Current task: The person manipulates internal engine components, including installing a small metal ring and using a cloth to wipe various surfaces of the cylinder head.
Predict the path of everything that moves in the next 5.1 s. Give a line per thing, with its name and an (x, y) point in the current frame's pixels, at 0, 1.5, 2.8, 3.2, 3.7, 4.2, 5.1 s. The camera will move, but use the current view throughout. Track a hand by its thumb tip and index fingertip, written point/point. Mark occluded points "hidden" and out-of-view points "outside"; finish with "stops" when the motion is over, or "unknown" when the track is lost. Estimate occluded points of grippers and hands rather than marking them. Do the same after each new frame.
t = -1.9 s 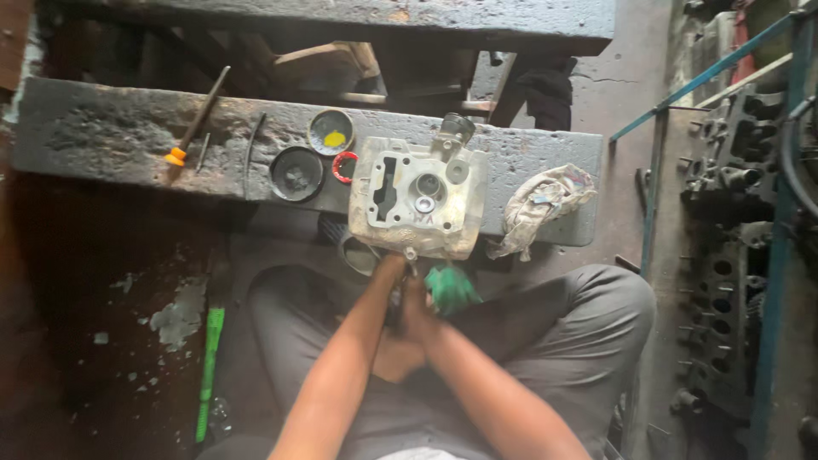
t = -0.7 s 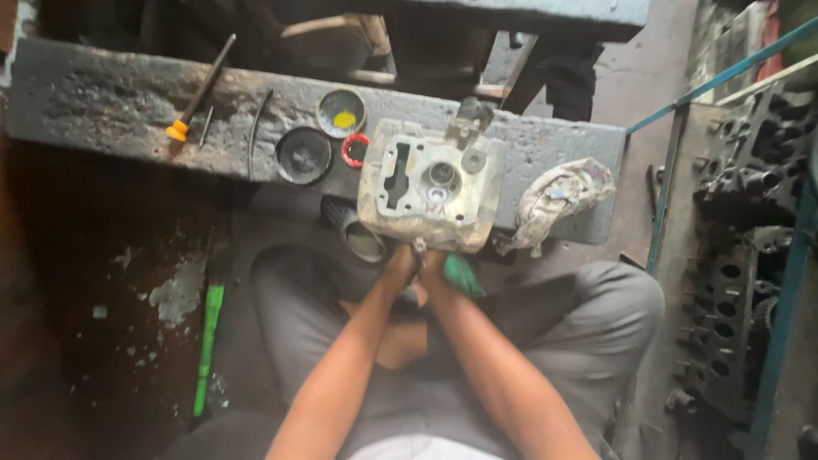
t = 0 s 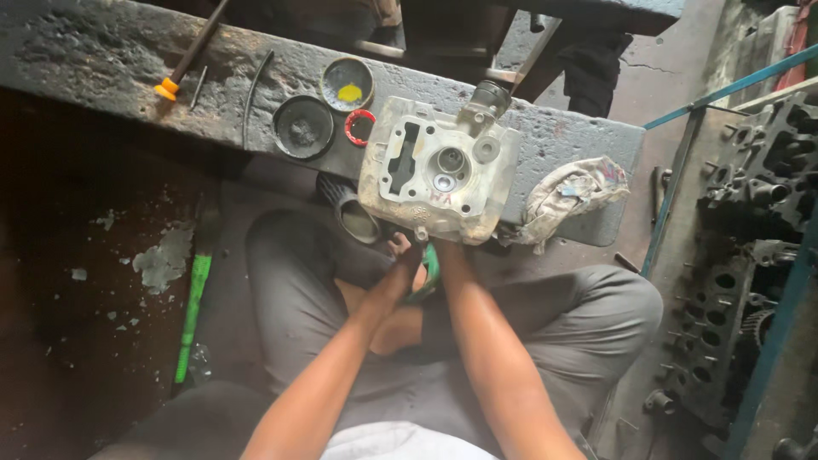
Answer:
left hand: (411, 234)/(408, 241) (419, 231)/(414, 241) (428, 226)/(423, 230) (421, 233)/(423, 236) (426, 236)/(422, 242) (421, 220)/(419, 227) (328, 143)/(332, 95)
right hand: (428, 197)/(430, 194) (400, 259)/(403, 252) (408, 250)/(411, 243) (422, 226)/(425, 220) (409, 245)/(412, 238) (400, 257)/(402, 250) (463, 257)/(462, 246)

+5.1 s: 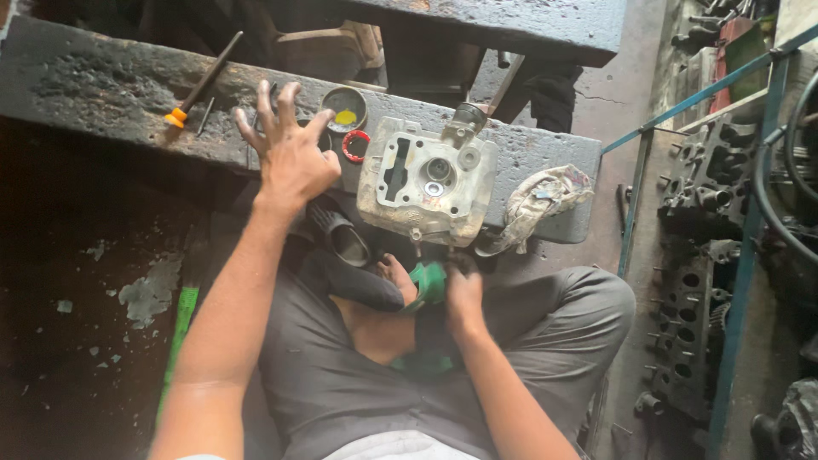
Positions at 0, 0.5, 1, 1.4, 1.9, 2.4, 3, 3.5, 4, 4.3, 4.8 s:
round metal engine valve: (433, 189) (433, 189) (433, 189) (429, 187) (428, 188) (432, 182) (429, 185) (428, 182) (428, 182) (416, 180) (411, 182)
left hand: (326, 155)/(330, 115) (326, 151)/(331, 119) (323, 150)/(329, 120) (323, 148)/(329, 123) (403, 246)/(422, 188) (423, 242)/(427, 186) (433, 238)/(416, 174) (426, 245)/(425, 188) (452, 238)/(422, 168) (538, 257)/(525, 202) (524, 197)/(523, 195)
right hand: (448, 262)/(447, 253) (441, 248)/(441, 235) (439, 258)/(439, 237) (422, 244)/(422, 231) (418, 241)/(415, 229) (419, 236)/(419, 222) (413, 243)/(417, 221) (411, 239)/(413, 223) (420, 235)/(421, 239) (386, 258)/(390, 250) (374, 270)/(374, 247)

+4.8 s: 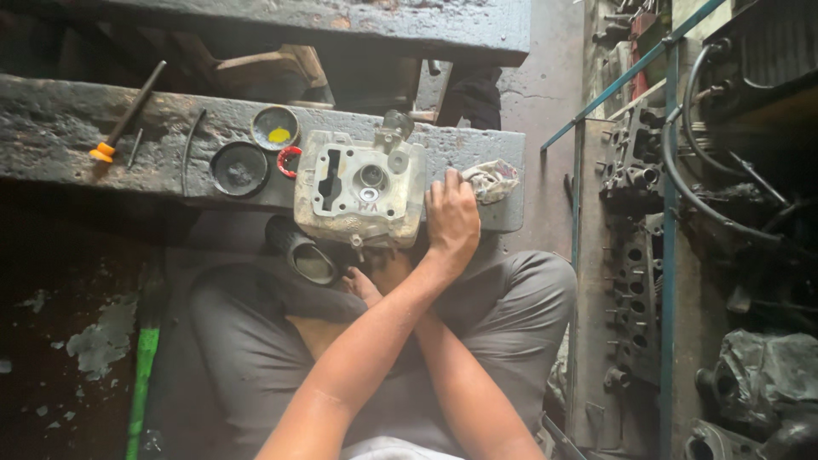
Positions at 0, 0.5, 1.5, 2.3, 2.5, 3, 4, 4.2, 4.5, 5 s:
round metal engine valve: (368, 194) (378, 198) (393, 192) (390, 195) (389, 194) (388, 203) (389, 204) (387, 209) stops
dirty white cloth rag: (486, 183) (480, 199) stops
left hand: (467, 195)/(466, 193) (298, 247)/(277, 241) (377, 262)/(372, 257) (376, 265)/(369, 262) (379, 265)/(367, 260) (381, 253)/(377, 256) (362, 269)/(373, 277) (368, 250)/(377, 262) (361, 265)/(370, 274) (368, 248)/(377, 259)
right hand: (342, 284)/(341, 262) (376, 262)/(381, 254) (392, 262)/(392, 243) (393, 263)/(397, 244) (392, 262)/(396, 247) (365, 279)/(371, 265) (379, 224)/(384, 215) (356, 288)/(360, 276) (375, 249)/(379, 240) (363, 281)/(366, 271)

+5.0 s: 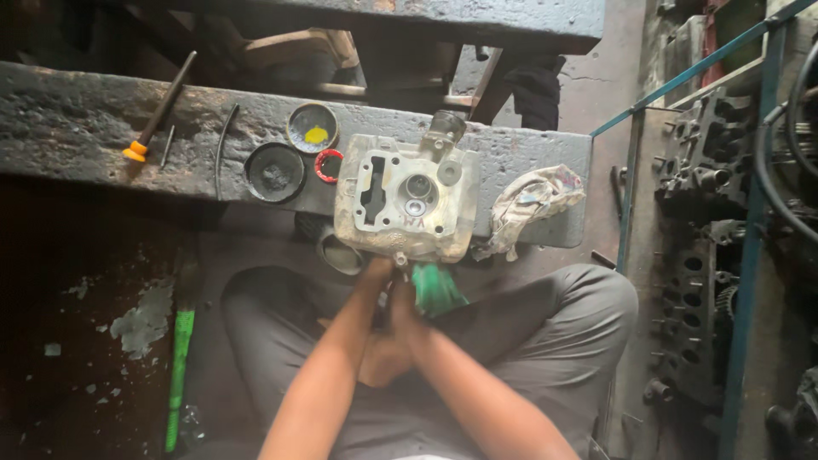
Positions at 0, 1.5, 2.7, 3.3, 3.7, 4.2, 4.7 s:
left hand: (395, 248)/(403, 257) (386, 258)/(379, 261) (296, 210)/(295, 159) (305, 184)/(306, 152) (300, 188)/(304, 149) stops
right hand: (389, 281)/(392, 271) (407, 239)/(409, 231) (438, 278)/(431, 273) (429, 266)/(424, 250) (422, 267)/(424, 254) (407, 269)/(407, 255) (402, 272)/(400, 254)

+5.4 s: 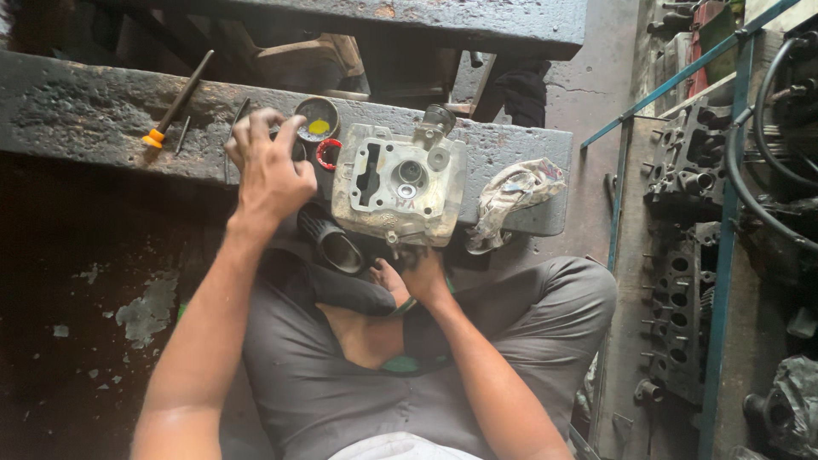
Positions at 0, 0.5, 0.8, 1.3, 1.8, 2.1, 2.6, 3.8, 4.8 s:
left hand: (299, 167)/(301, 123) (317, 206)/(330, 160) (362, 219)/(379, 171) (379, 211)/(371, 164) (394, 245)/(394, 191) (396, 246)/(394, 189) (397, 247)/(388, 187) (413, 237)/(380, 181) (524, 220)/(510, 196)
right hand: (403, 256)/(406, 237) (406, 263)/(403, 241) (406, 261)/(409, 236) (404, 256)/(398, 244) (400, 248)/(402, 231) (397, 246)/(401, 227) (395, 251)/(395, 235) (401, 251)/(397, 243) (384, 275)/(383, 260)

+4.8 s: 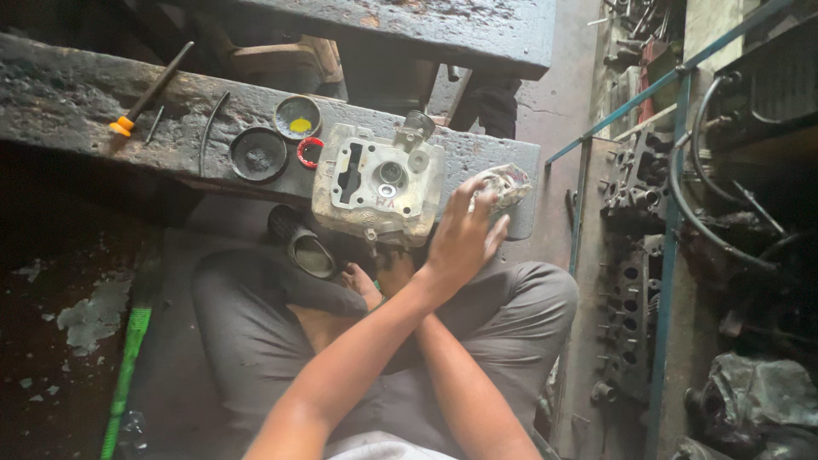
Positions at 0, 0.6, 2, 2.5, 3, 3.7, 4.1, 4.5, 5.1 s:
round metal engine valve: (386, 190) (391, 193) (389, 208) (384, 205) (387, 204) (384, 203) (386, 207) (384, 202) (393, 194)
left hand: (502, 216)/(490, 193) (379, 255)/(376, 248) (379, 265)/(375, 269) (359, 259)/(372, 270) (364, 272)/(376, 278) (360, 256)/(363, 267) (368, 256)/(364, 260) (391, 309)/(392, 287) (319, 307)/(316, 296)
right hand: (365, 277)/(363, 263) (382, 262)/(388, 251) (370, 256)/(360, 256) (402, 212)/(378, 215) (404, 206)/(384, 207) (378, 239)/(363, 241) (371, 251)/(359, 252) (378, 236)/(362, 238) (370, 286)/(370, 278)

